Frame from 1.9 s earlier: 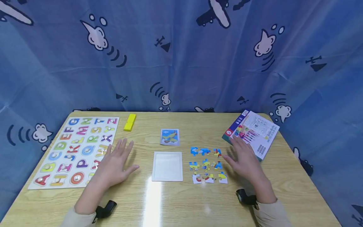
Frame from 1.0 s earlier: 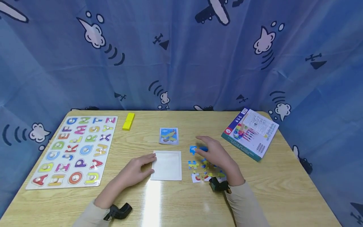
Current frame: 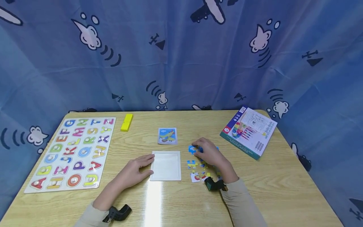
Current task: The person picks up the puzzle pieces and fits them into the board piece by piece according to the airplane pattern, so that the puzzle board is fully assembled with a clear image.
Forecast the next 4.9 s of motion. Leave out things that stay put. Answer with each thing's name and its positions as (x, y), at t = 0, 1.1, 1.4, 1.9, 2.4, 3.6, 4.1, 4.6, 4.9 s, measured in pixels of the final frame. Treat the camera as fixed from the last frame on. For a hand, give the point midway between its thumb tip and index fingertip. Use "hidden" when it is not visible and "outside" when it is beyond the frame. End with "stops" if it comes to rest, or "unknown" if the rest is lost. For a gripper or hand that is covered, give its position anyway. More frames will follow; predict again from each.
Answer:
blue puzzle piece with cloud: (192, 150) (192, 150) (192, 150) (190, 147) (176, 148) (157, 158) stops
right hand: (199, 148) (199, 149) (198, 150) (197, 145) (183, 145) (165, 155) stops

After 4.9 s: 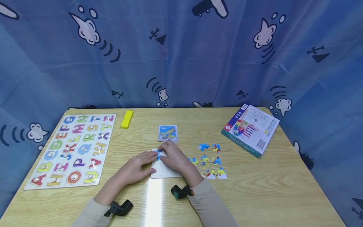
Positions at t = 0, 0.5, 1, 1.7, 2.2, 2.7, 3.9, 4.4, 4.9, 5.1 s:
blue sky puzzle piece: (204, 147) (204, 147) (204, 147) (204, 147) (204, 147) (204, 147) (195, 145) (182, 148) (170, 148) (167, 151)
right hand: (165, 153) (166, 151) (192, 136) (212, 141) (211, 144) (211, 146) (201, 145) (188, 147) (175, 147) (174, 150)

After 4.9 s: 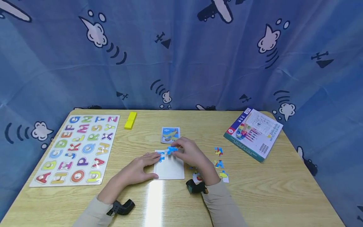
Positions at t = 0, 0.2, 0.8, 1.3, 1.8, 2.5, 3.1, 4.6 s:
right hand: (178, 149) (176, 152) (175, 154) (175, 155) (175, 155) (175, 155) (178, 150) (225, 149)

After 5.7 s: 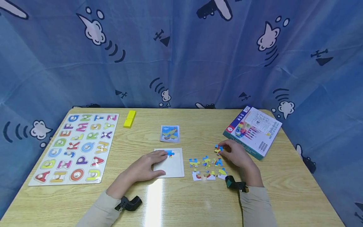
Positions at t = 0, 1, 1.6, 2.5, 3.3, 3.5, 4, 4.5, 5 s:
puzzle piece with red airplane tail: (218, 149) (199, 151) (183, 153) (177, 154) stops
right hand: (225, 148) (206, 151) (189, 152) (182, 153) (182, 153) (182, 154) (181, 154) (181, 154) (195, 150)

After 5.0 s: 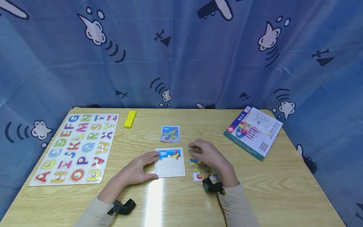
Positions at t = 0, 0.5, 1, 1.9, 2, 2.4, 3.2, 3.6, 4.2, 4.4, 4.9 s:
blue and yellow edge puzzle piece: (195, 163) (195, 163) (195, 162) (193, 159) (193, 159) (187, 160) (163, 162) stops
right hand: (195, 150) (202, 158) (201, 162) (200, 158) (200, 158) (193, 159) (170, 161) stops

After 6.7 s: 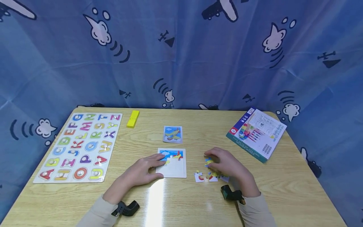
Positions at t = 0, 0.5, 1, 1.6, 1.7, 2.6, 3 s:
yellow and blue airplane body puzzle piece: (209, 162) (210, 163) (209, 163) (208, 160) (208, 159) (199, 157) (185, 158)
right hand: (212, 159) (216, 161) (217, 164) (217, 160) (216, 159) (206, 156) (193, 157)

